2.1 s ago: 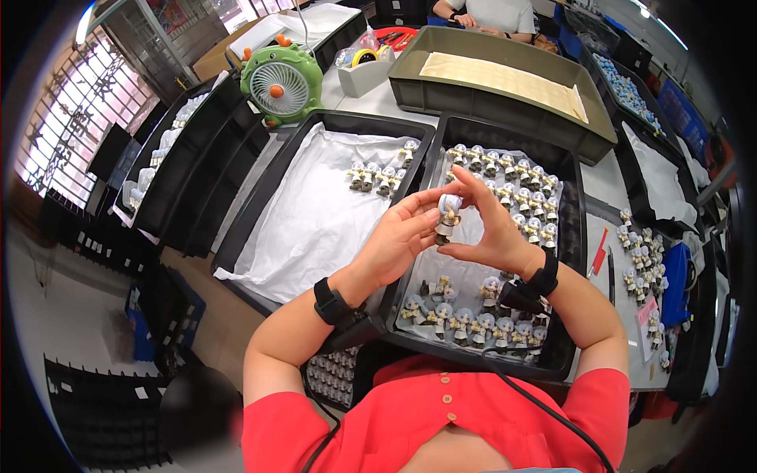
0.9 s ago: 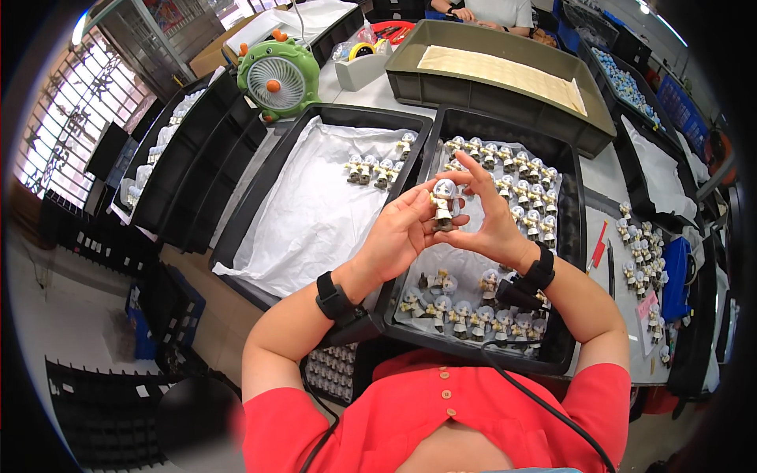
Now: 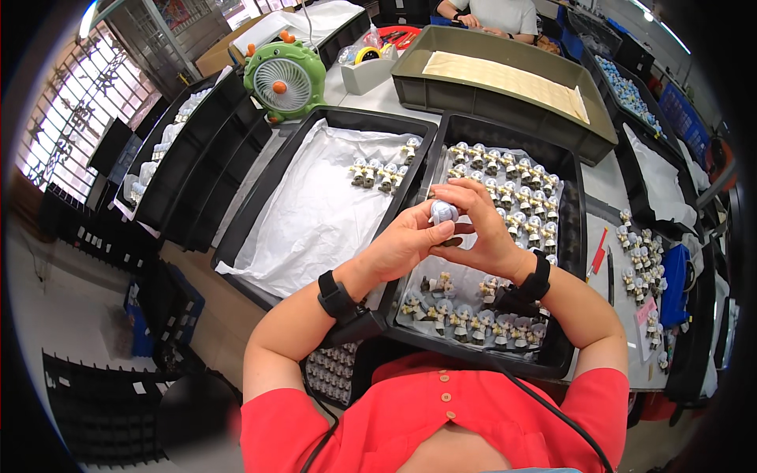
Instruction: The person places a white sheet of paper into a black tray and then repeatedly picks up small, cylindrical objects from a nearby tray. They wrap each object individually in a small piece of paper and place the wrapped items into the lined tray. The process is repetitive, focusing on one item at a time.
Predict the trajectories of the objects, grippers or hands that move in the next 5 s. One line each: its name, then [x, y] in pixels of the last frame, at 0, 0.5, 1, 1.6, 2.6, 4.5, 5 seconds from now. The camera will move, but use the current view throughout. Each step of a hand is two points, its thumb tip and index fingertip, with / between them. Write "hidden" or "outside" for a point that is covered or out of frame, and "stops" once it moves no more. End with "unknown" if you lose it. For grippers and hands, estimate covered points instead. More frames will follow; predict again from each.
white-haired figurine: [444, 218] [446, 218] [445, 209] [443, 207] [440, 204] [329, 162] [347, 167]
left hand: [452, 223]/[464, 201] [428, 189]/[464, 197] [425, 187]/[460, 189] [418, 183]/[455, 184] [410, 185]/[451, 188] [338, 147]/[331, 146] [345, 167]/[339, 160]
right hand: [439, 247]/[438, 193] [437, 251]/[442, 197] [445, 247]/[437, 188] [444, 244]/[445, 183] [444, 238]/[451, 212] [466, 188]/[472, 169] [477, 181]/[479, 171]

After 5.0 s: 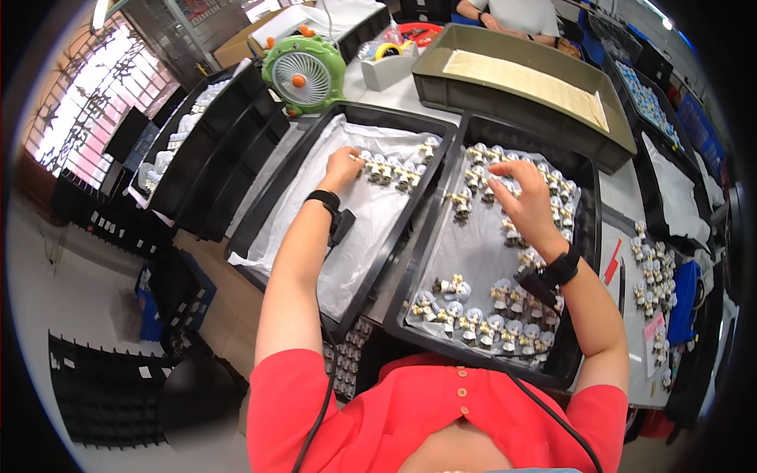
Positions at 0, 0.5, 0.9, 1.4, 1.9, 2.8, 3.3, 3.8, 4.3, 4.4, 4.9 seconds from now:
white-haired figurine: hidden [508, 227] [479, 218] [475, 210] [460, 214] [471, 216] [469, 210] [356, 139] [347, 155] [348, 157] [349, 165]
left hand: [362, 163]/[356, 156] [376, 135]/[370, 123] [459, 204]/[458, 168] [468, 221]/[473, 180] [467, 218]/[455, 182] [446, 187]/[480, 194] [453, 198]/[480, 186] [365, 140]/[362, 132] [350, 159]/[345, 152] [351, 160]/[345, 153] [360, 141]/[351, 129]
right hand: [494, 184]/[496, 174] [505, 242]/[508, 213] [473, 232]/[479, 163] [469, 239]/[479, 159] [458, 247]/[466, 171] [453, 252]/[477, 170] [458, 249]/[467, 177] [471, 224]/[486, 156] [477, 206]/[492, 150] [479, 204]/[490, 155] [521, 249]/[519, 217]

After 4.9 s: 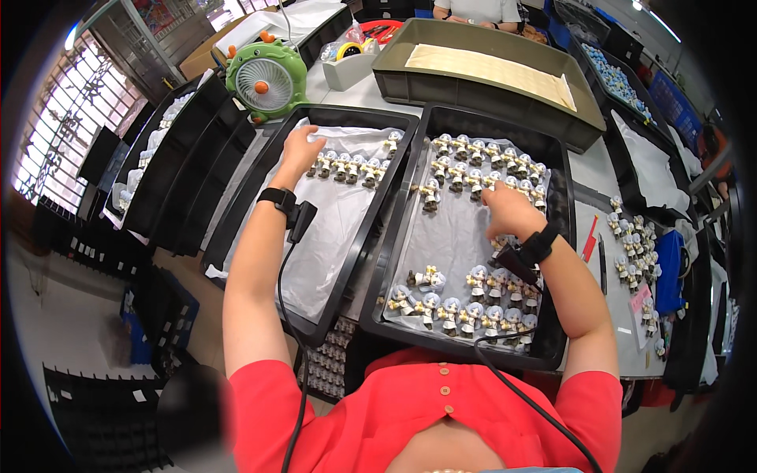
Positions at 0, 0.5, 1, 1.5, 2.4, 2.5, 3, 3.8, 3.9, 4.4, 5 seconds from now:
white-haired figurine: hidden [452, 192] [433, 198] [431, 200] [430, 197] [428, 198] [426, 191] [382, 161] [326, 141] [301, 155] [305, 157]
left hand: [326, 141]/[317, 130] [425, 195]/[420, 150] [443, 206]/[439, 171] [425, 183]/[438, 173] [413, 181]/[439, 180] [413, 180]/[443, 182] [410, 178]/[438, 171] [379, 159]/[376, 143] [335, 141]/[329, 127] [302, 156]/[294, 147] [305, 160]/[299, 156]
right hand: [495, 235]/[491, 203] [452, 218]/[441, 150] [437, 230]/[433, 162] [432, 232]/[438, 154] [431, 230]/[444, 153] [429, 233]/[441, 155] [432, 224]/[446, 151] [445, 201]/[443, 190] stops

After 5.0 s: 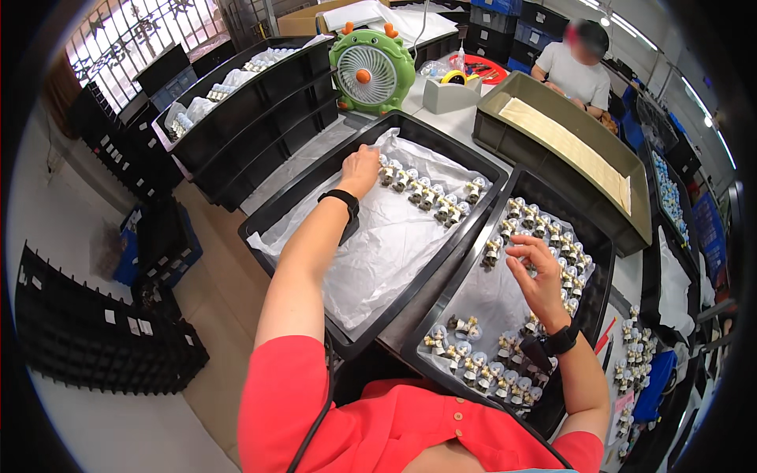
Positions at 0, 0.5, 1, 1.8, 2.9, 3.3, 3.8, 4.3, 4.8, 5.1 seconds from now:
white paper sheet: [376, 234] [376, 234] [355, 227] [397, 148] [418, 128] [419, 145] stops
left hand: [378, 166]/[373, 159] [375, 176]/[366, 160] [297, 240]/[284, 215] [388, 64]/[386, 60] [451, 192]/[452, 175] [480, 263]/[490, 247] [515, 345]/[525, 332] [518, 272]/[520, 236] [505, 268]/[512, 235] [505, 249]/[513, 233]
right hand: [512, 260]/[511, 252] [523, 270]/[524, 258] [522, 273]/[525, 257] [514, 280]/[516, 260] [516, 278]/[516, 258] [546, 281]/[544, 272] [554, 304]/[554, 288] [516, 267]/[528, 236] [493, 282]/[516, 232] [493, 284]/[526, 221]

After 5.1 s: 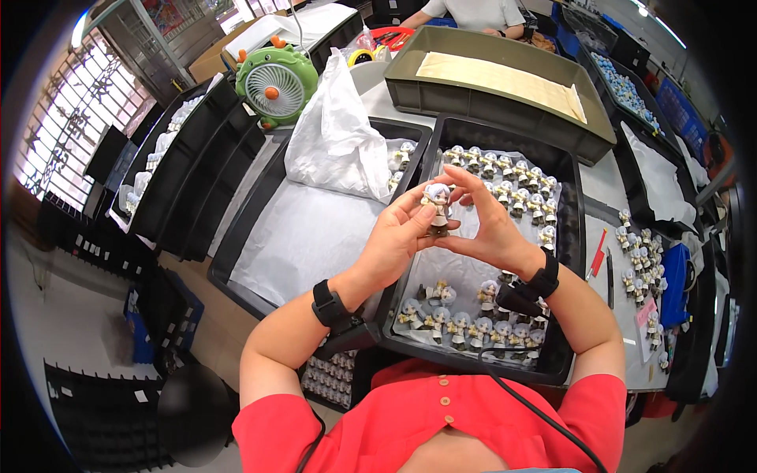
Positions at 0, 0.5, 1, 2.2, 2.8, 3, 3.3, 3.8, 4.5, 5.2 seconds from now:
white-haired figurine: [438, 208] [437, 206] [437, 208] [436, 215] [436, 216] [438, 216] [434, 206] [432, 207] [330, 201] [373, 227]
left hand: [435, 204]/[445, 184] [423, 191]/[447, 184] [422, 194]/[442, 187] [413, 188]/[451, 191] [412, 187]/[450, 194] [413, 188]/[449, 196] [410, 181]/[442, 183] [411, 189]/[437, 183] [346, 191]/[343, 188] [388, 218]/[377, 205]
right hand: [442, 242]/[447, 168] [447, 237]/[452, 162] [445, 238]/[451, 162] [437, 246]/[443, 170] [435, 250]/[436, 189] [437, 249]/[437, 188] [439, 240]/[439, 182] [446, 238]/[442, 185] [447, 228]/[437, 205] [454, 224]/[446, 207]

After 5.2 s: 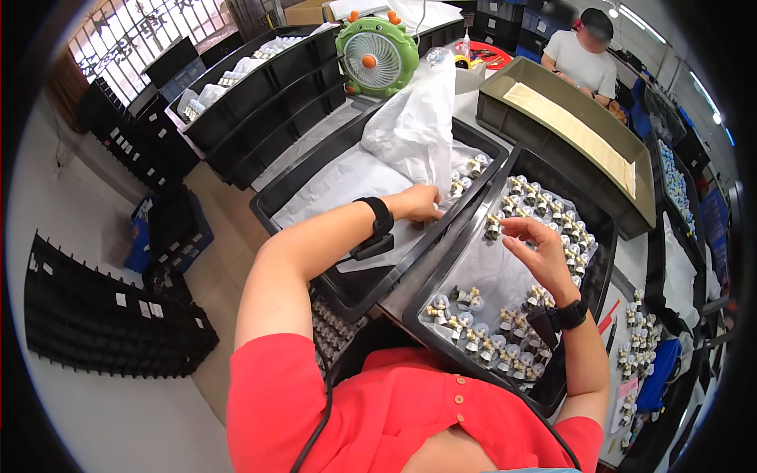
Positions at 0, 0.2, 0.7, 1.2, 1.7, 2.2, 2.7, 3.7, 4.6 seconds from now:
white-haired figurine: [423, 220] [422, 216] [432, 214] [443, 206] [436, 206] hidden hidden hidden hidden
white-haired figurine: [493, 226] [493, 226] [493, 226] [493, 226] [493, 226] [502, 223] [512, 216] [501, 225] [509, 226]
left hand: [441, 217]/[434, 202] [442, 215]/[431, 198] [444, 212]/[435, 196] [444, 212]/[446, 192] [443, 203]/[434, 187] [493, 211]/[498, 188] [503, 228]/[507, 197] [485, 206]/[492, 201] [491, 208]/[507, 202]
right hand: [507, 242]/[505, 225] [508, 242]/[506, 227] [508, 242]/[506, 226] [507, 244]/[505, 226] [512, 238]/[514, 221] [500, 239]/[502, 196] [496, 242]/[530, 182] [491, 255]/[519, 184] [488, 256]/[537, 197]

